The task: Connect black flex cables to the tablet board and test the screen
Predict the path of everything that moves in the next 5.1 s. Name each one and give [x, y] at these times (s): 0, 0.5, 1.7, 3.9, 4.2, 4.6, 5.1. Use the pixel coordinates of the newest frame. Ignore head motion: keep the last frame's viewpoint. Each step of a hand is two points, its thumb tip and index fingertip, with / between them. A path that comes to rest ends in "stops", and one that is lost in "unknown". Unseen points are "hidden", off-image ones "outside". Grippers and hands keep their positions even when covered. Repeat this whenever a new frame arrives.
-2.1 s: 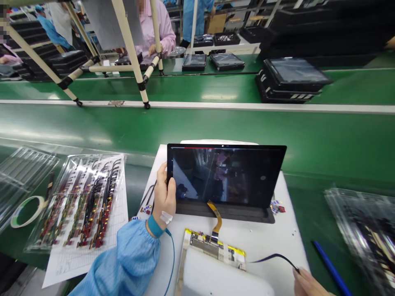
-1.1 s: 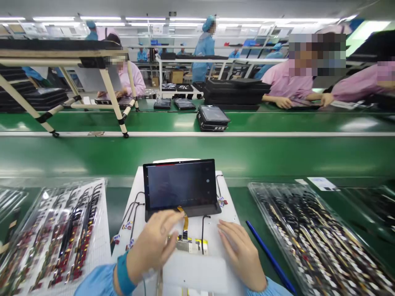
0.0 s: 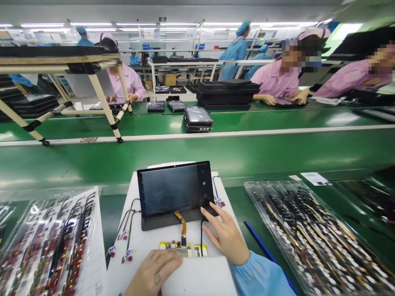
black flex cable: [202, 234] [202, 234] [203, 240] [306, 249] hidden hidden hidden
black flex cable: hidden hidden hidden hidden [309, 251] [322, 243] [211, 248]
white foam block: [201, 277] [201, 277] [130, 263] stops
left hand: outside/[181, 258] outside/[181, 258] [192, 270]/[197, 278] unknown
right hand: [207, 224]/[202, 208] [207, 225]/[205, 207] [213, 272]/[205, 267] [290, 245]/[290, 241] [305, 248]/[310, 250] [339, 261]/[335, 253] [216, 278]/[208, 275]

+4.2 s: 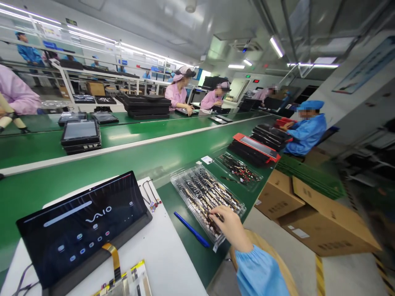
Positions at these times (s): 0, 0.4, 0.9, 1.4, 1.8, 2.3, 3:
black flex cable: [209, 210] [206, 203] [147, 257] [139, 256] [139, 256] [137, 257] [131, 261]
right hand: [206, 210]/[209, 209] [212, 210]/[212, 206] [152, 287]/[145, 290] [151, 283]/[143, 289] [152, 284]/[143, 290] [151, 285]/[141, 290] [132, 279]/[126, 246]

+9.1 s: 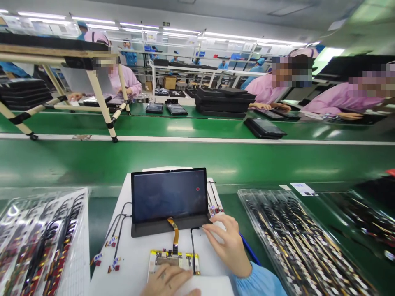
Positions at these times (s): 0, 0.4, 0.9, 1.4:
black flex cable: [193, 245] [195, 247] [204, 254] [204, 252]
white foam block: hidden [206, 290] [203, 291] outside
right hand: [209, 224]/[203, 222] [204, 228]/[199, 231] [219, 258]/[210, 251] [223, 258]/[221, 251]

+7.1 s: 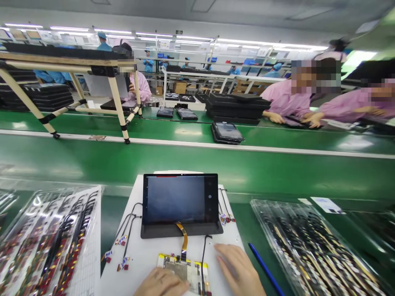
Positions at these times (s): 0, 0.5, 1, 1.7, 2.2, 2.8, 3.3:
white foam block: hidden hidden [190, 291] [194, 293] [196, 293] [200, 293] [201, 295]
right hand: [222, 255]/[216, 249] [209, 203]/[213, 185] [206, 224]/[205, 209] [213, 225]/[204, 214] [214, 222]/[204, 213] [214, 222]/[203, 217] [204, 229]/[196, 219]

